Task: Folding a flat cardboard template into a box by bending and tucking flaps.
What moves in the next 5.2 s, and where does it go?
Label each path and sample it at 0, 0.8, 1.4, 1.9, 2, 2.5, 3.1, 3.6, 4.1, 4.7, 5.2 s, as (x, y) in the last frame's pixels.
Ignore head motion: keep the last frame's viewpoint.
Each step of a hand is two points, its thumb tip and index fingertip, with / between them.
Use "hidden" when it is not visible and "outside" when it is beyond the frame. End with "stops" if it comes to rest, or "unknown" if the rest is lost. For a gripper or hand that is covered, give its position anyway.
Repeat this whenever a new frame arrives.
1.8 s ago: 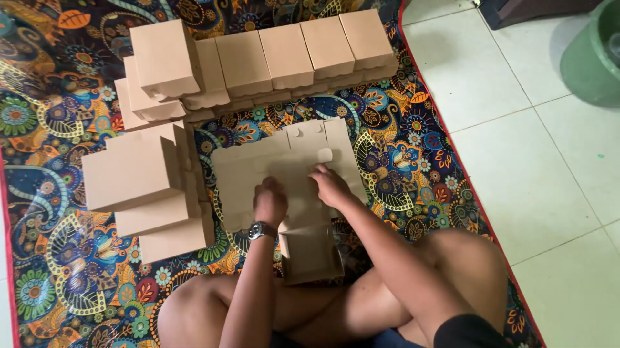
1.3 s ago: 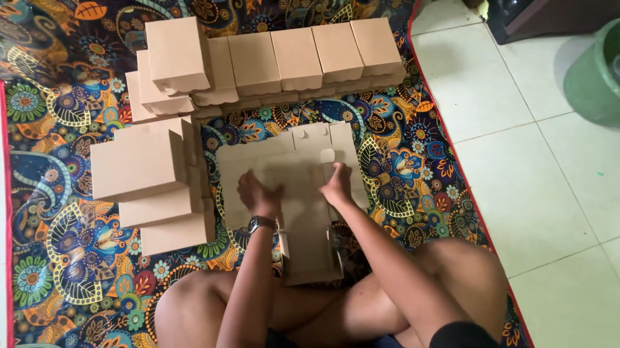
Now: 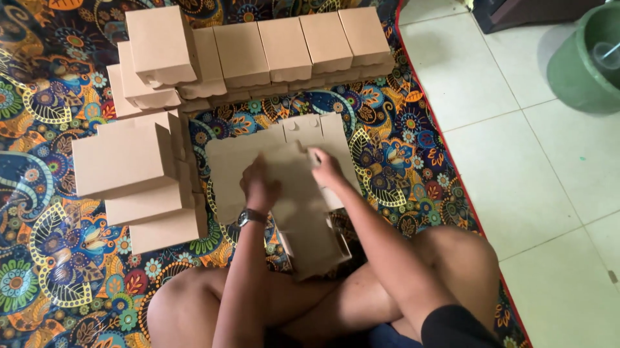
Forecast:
brown cardboard box template: (301, 208) (313, 206) (307, 210) (299, 162) (303, 163) (297, 179) (289, 190) (292, 188) (294, 187) (306, 182) (305, 186)
left hand: (279, 182)/(263, 153) (271, 188)/(270, 175) (274, 175)/(268, 171) (311, 185)/(310, 178) (304, 190)/(295, 175) (315, 203)/(290, 169) (291, 194)/(259, 167) (296, 200)/(291, 175) (292, 196)/(288, 172) (319, 217)/(294, 186) (320, 225)/(295, 196)
right hand: (316, 170)/(308, 150) (337, 154)/(322, 150) (312, 162)/(313, 165) (340, 130)/(340, 135) (345, 140)/(343, 143) (335, 164)/(329, 153) (306, 194)/(306, 183) (305, 170)/(294, 157) (337, 200)/(331, 187) (355, 166)/(347, 160) (323, 211)/(315, 204)

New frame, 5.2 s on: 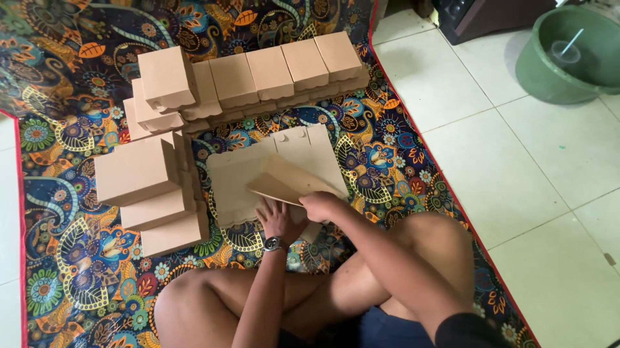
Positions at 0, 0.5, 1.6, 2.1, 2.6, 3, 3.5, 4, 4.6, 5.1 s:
brown cardboard box template: (293, 189) (293, 187) (289, 201) (290, 199) (289, 202) (292, 198) (284, 181) (281, 175) (279, 173) (278, 171)
left hand: (309, 223)/(285, 199) (294, 221)/(287, 202) (289, 225)/(282, 201) (292, 224)/(284, 204) (296, 226)/(286, 207) (303, 248)/(284, 207) (301, 238)/(287, 218) (290, 230)/(280, 204) (288, 228)/(289, 204) (298, 225)/(290, 203)
right hand: (310, 209)/(303, 205) (280, 202)/(297, 207) (312, 186)/(300, 179) (323, 198)/(311, 190) (321, 243)/(324, 215) (317, 166)/(316, 159) (321, 240)/(311, 214) (317, 210)/(319, 201) (306, 213)/(302, 192) (313, 216)/(300, 191)

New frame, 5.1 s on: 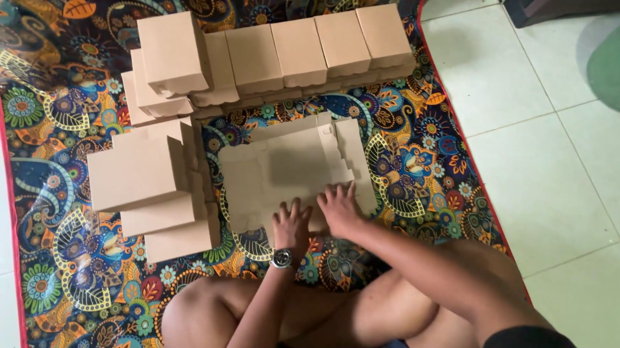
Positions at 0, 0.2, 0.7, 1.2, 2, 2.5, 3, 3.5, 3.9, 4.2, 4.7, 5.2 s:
brown cardboard box template: (298, 174) (299, 174) (297, 175) (300, 176) (309, 192) (307, 188) (309, 190) (313, 182) (315, 179) (314, 172) (308, 173) (308, 171)
left hand: (317, 236)/(310, 210) (319, 236)/(311, 208) (309, 240)/(308, 208) (308, 236)/(305, 201) (305, 218)/(304, 193) (307, 218)/(300, 197) (283, 206)/(281, 208) (270, 206)/(280, 207) (266, 201)/(267, 200) (283, 217)/(275, 206) (282, 220)/(270, 204) (298, 221)/(302, 208)
right hand: (334, 227)/(322, 198) (335, 228)/(324, 198) (336, 214)/(325, 195) (338, 216)/(317, 194) (327, 191)/(317, 181) (327, 211)/(314, 179) (336, 173)/(330, 168) (330, 229)/(309, 199) (307, 221)/(310, 224) (318, 249)/(313, 223) (347, 211)/(364, 194) (337, 218)/(330, 205)

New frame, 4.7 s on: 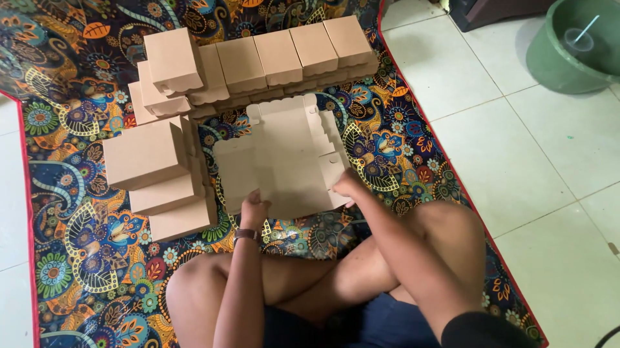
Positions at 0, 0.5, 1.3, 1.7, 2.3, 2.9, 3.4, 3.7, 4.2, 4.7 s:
brown cardboard box template: (294, 159) (293, 157) (291, 160) (293, 181) (294, 188) (296, 190) (299, 194) (299, 197) (300, 193) (298, 190)
left hand: (271, 203)/(260, 190) (286, 202)/(289, 190) (293, 213)/(298, 192) (295, 210)/(290, 202) (285, 185)/(279, 185) (276, 175)/(266, 184) (276, 168)/(272, 167) (279, 173)/(275, 174) (268, 171)/(247, 156) (269, 171)/(248, 150)
right hand: (331, 192)/(346, 178) (321, 198)/(315, 188) (318, 199)/(304, 179) (315, 200)/(305, 192) (313, 184)/(309, 180) (316, 176)/(314, 175) (317, 163)/(304, 159) (311, 161)/(303, 159) (305, 157)/(314, 136) (310, 161)/(295, 142)

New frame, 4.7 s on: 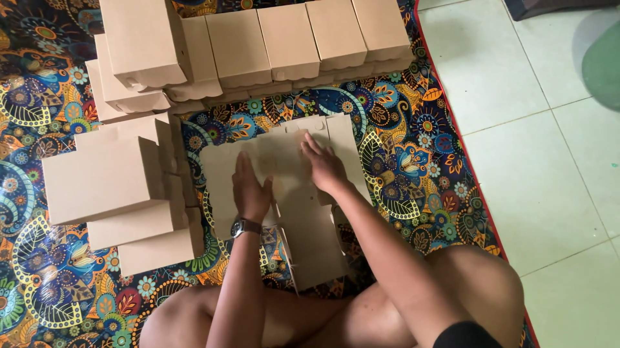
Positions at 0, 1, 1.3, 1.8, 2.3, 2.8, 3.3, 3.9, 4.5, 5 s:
brown cardboard box template: (302, 205) (300, 190) (295, 189) (295, 180) (290, 178) (295, 169) (293, 166) (290, 166) (281, 167) (265, 168)
left hand: (269, 181)/(245, 154) (256, 173)/(233, 149) (280, 217)/(254, 198) (272, 226)/(267, 223) (257, 218)/(258, 214) (275, 220)/(277, 221) (277, 217)/(279, 218) (271, 214)/(257, 214) (315, 222)/(301, 230) (284, 219)/(283, 218)
right hand: (318, 170)/(302, 145) (331, 146)/(335, 122) (316, 186)/(317, 165) (290, 253)/(293, 242) (280, 247)/(287, 249) (281, 220)/(283, 218) (284, 219)/(282, 206) (315, 208)/(330, 180) (315, 207)/(317, 203) (315, 197)/(323, 188)

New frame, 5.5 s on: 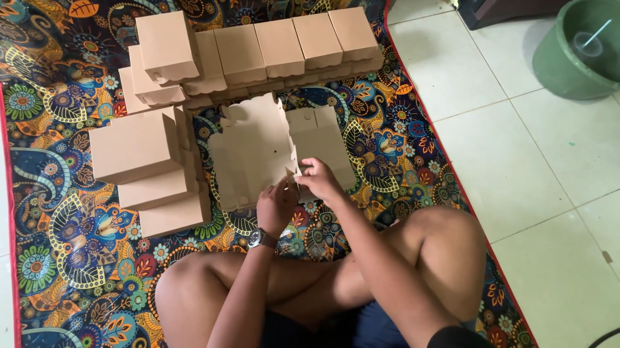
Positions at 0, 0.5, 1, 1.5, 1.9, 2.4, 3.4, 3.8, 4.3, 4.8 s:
brown cardboard box template: (265, 150) (259, 151) (262, 149) (270, 158) (300, 163) (302, 161) (297, 166) (292, 167) (267, 157) (252, 160)
left hand: (291, 189)/(288, 176) (286, 192)/(284, 177) (288, 196)/(287, 176) (252, 182)/(248, 171) (306, 198)/(296, 173) (266, 180)/(267, 182) (280, 187)/(278, 186) (273, 181)/(270, 179) (242, 172)/(238, 174) (266, 166)/(252, 160)
right hand: (295, 179)/(303, 163) (291, 180)/(289, 175) (286, 179)/(298, 161) (309, 181)/(306, 167) (301, 151)/(304, 145) (277, 179)/(277, 176) (276, 183)/(277, 179) (282, 188)/(279, 181) (291, 164)/(301, 152) (274, 182)/(285, 159)

